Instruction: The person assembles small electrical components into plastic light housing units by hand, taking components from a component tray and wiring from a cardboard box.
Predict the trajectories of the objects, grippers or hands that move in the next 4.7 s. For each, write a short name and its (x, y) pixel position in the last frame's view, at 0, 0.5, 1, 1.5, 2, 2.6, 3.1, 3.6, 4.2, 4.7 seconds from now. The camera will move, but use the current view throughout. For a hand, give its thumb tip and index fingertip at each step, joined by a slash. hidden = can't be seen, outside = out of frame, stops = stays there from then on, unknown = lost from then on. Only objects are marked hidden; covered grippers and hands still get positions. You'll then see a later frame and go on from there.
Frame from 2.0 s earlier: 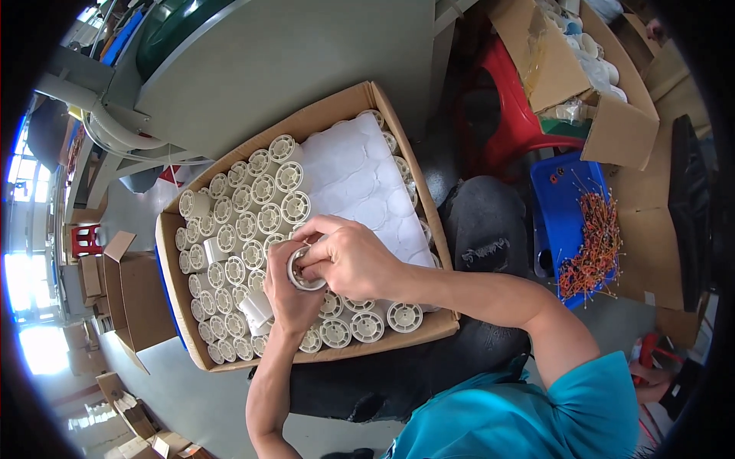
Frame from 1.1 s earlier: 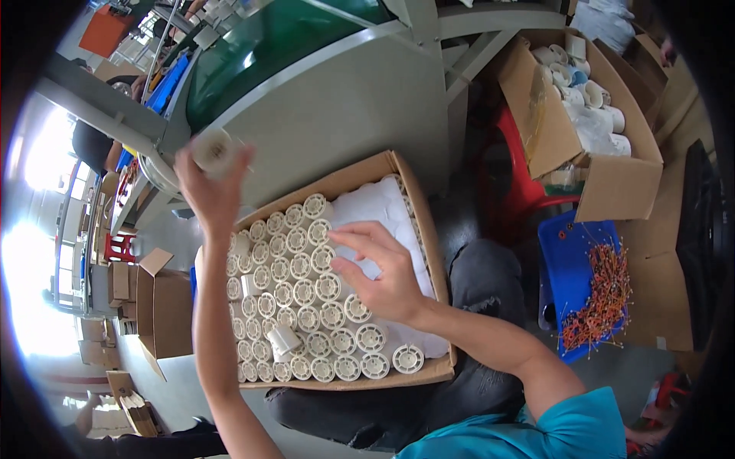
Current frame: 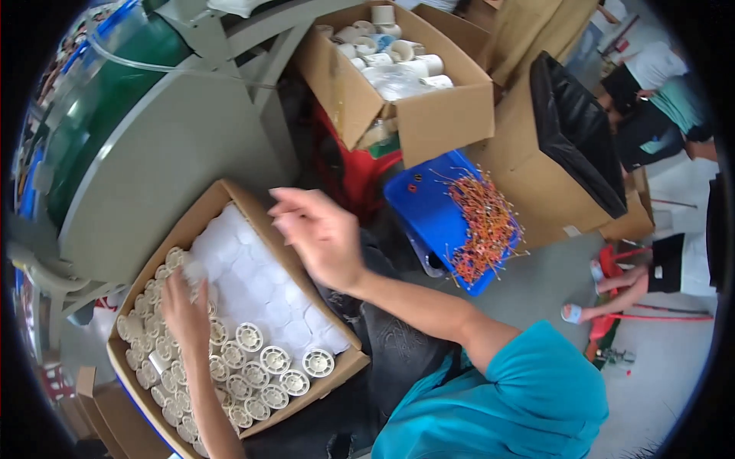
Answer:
white plastic housing: (192, 273) (211, 338) (208, 341) (219, 349) (180, 350) (170, 357) (184, 334) (177, 347) (211, 348) (215, 347)
small component with orange wire: hidden hidden (486, 197) (453, 185) hidden hidden (191, 311) (201, 343) (209, 349) (215, 346)
left hand: (200, 286)/(181, 270) (223, 354)/(206, 320) (216, 351)/(209, 320) (233, 357)/(220, 326) (189, 340)/(185, 326) (188, 339)/(158, 336) (203, 333)/(165, 320) (198, 331)/(162, 334) (226, 339)/(195, 333) (230, 342)/(200, 326)
right hand: (286, 217)/(278, 194) (473, 215)/(472, 211) (480, 196)/(481, 196) (449, 194)/(448, 191) (209, 346)/(184, 316) (212, 326)/(200, 319) (211, 314)/(194, 304) (219, 345)/(201, 335) (221, 351)/(207, 343) (222, 353)/(210, 343)

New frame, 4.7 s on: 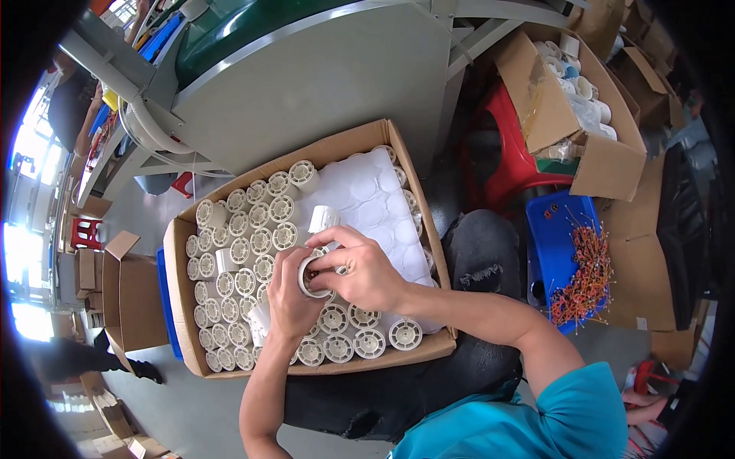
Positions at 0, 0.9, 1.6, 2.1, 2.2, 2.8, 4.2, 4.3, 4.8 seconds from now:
white plastic housing: (317, 275) (314, 274) (316, 271) (275, 152) (197, 32) (218, 10) hidden hidden hidden
white plastic housing: (324, 219) (324, 219) (324, 219) (324, 219) (324, 219) (324, 219) (344, 300) (355, 293) (315, 254)
small component with orange wire: (314, 274) hidden hidden (265, 164) hidden hidden hidden hidden hidden
small component with orange wire: hidden hidden hidden hidden hidden hidden (541, 256) (424, 295) (374, 284)
left hand: (325, 278)/(308, 248) (322, 275)/(308, 250) (314, 274)/(304, 248) (285, 169)/(249, 138) (223, 39)/(178, 34) (327, 166)/(311, 147) (362, 318)/(367, 279) (380, 312)/(376, 263) (334, 250)/(331, 237)
right hand: (317, 285)/(310, 269) (312, 282)/(305, 273) (309, 280)/(304, 274) (334, 217)/(330, 188) (352, 199)/(348, 177) (393, 156)/(389, 138) (549, 239)/(544, 230) (481, 241)/(471, 238) (391, 286)/(382, 282)

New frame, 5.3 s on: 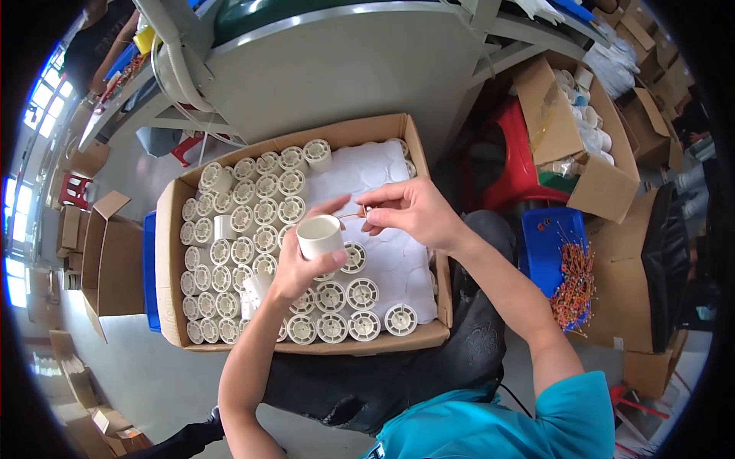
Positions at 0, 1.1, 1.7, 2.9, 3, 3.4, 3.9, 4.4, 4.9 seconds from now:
white plastic housing: (320, 238) (304, 227) (311, 229) (338, 242) (339, 245) (336, 243) outside outside outside
small component with orange wire: (357, 212) (347, 202) (331, 216) (340, 236) hidden hidden hidden hidden hidden
left hand: (344, 250)/(340, 210) (324, 227)/(305, 201) (326, 233)/(309, 203) (346, 251)/(338, 218) (345, 253)/(337, 220) (340, 248)/(332, 215) outside (298, 70)/(295, 59) (308, 171)/(313, 144)
right hand: (369, 217)/(359, 211) (366, 207)/(359, 192) (353, 226)/(344, 206) (339, 246)/(334, 241) (340, 248)/(335, 242) (335, 245)/(330, 239) (375, 180)/(371, 162) (399, 156)/(393, 143) (456, 166)/(452, 149)

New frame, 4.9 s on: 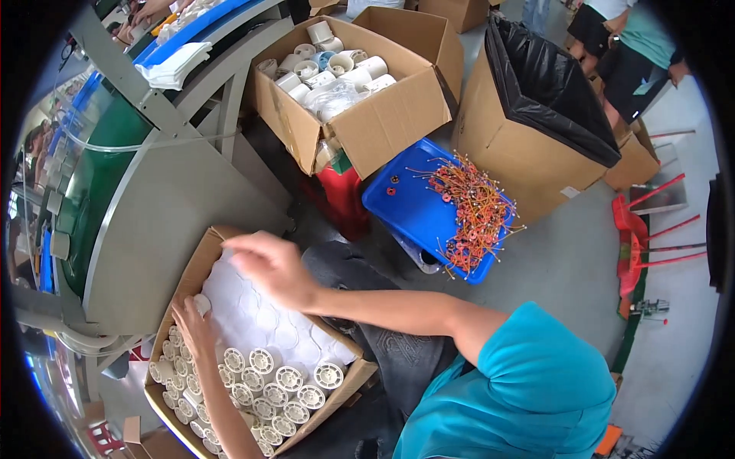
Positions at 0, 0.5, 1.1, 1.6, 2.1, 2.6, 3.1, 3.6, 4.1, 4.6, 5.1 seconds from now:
white plastic housing: (199, 305) (224, 367) (234, 382) (220, 393) (215, 382) (221, 380) (232, 375) (237, 373) (238, 375) (228, 371) (56, 249)
small component with orange wire: hidden hidden (452, 158) (329, 253) (219, 341) (213, 373) (228, 378) (236, 374) hidden hidden hidden
left hand: (202, 315)/(187, 297) (220, 381)/(215, 358) (243, 383)/(234, 359) (230, 392)/(223, 365) (243, 377)/(220, 364) (238, 366)/(209, 366) (245, 370)/(218, 363) (249, 369)/(222, 360) (253, 368)/(226, 359) (248, 366)/(217, 358) (74, 240)/(50, 249)
right hand: (244, 257)/(233, 244) (451, 198)/(450, 193) (459, 157)/(450, 148) (216, 372)/(214, 367) (227, 343)/(215, 339) (223, 360)/(209, 359) (240, 377)/(224, 373) (243, 375)/(232, 371) (243, 377)/(235, 376) (233, 373)/(224, 371) (215, 335)/(204, 325)

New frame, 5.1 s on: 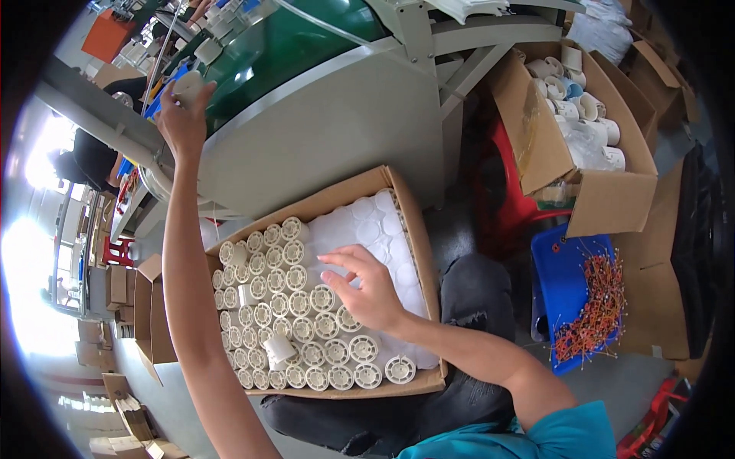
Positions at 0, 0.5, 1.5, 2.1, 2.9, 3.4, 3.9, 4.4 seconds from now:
white plastic housing: (323, 298) (323, 298) (296, 288) (305, 307) (288, 307) (282, 297) (302, 304) (320, 310)
small component with orange wire: hidden hidden hidden (508, 270) (331, 285) (313, 302) (315, 303) (321, 308)
left hand: (217, 90)/(180, 85) (316, 229)/(308, 212) (294, 287)/(298, 275) (309, 311)/(313, 279) (317, 320)/(306, 292) (302, 287)/(275, 272) (316, 299)/(297, 281) (334, 309)/(320, 288)
right hand: (329, 273)/(323, 257) (376, 217)/(370, 203) (591, 277)/(597, 273) (529, 261)/(522, 248) (341, 287)/(330, 278) (332, 305)/(319, 296) (328, 309)/(317, 298) (328, 315)/(321, 304)

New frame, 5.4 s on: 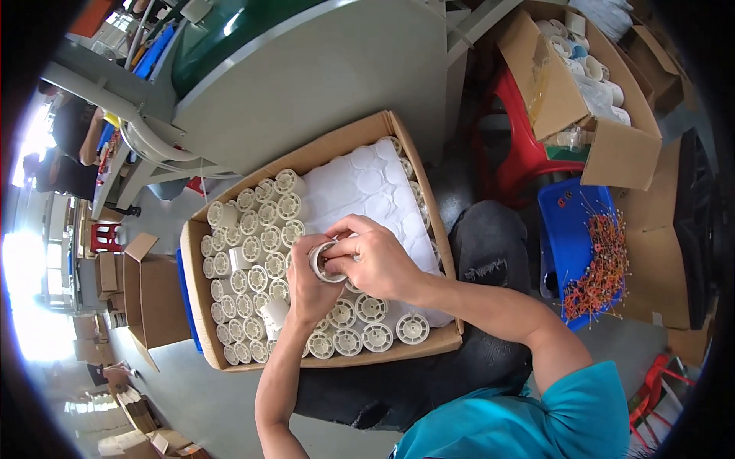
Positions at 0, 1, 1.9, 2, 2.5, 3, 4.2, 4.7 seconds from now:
white plastic housing: (328, 260) (194, 31) hidden hidden hidden hidden hidden hidden
white plastic housing: (357, 279) (357, 279) (329, 260) (330, 259) (326, 267) (286, 264) (292, 265) (298, 269)
small component with orange wire: hidden hidden hidden hidden (596, 226) (319, 233) (326, 256) (317, 263)
left hand: (348, 262)/(323, 239) (345, 227)/(332, 194) (341, 271)/(333, 238) (343, 272)/(334, 240) (339, 275)/(337, 242) (319, 269)/(297, 238) (318, 256)/(286, 239) (319, 264)/(292, 243)
right hand: (334, 269)/(325, 258) (381, 173)/(371, 164) (597, 254)/(598, 242) (599, 253)/(600, 244) (610, 209)/(613, 190) (332, 232)/(335, 230) (345, 254)/(335, 241) (338, 262)/(330, 248)

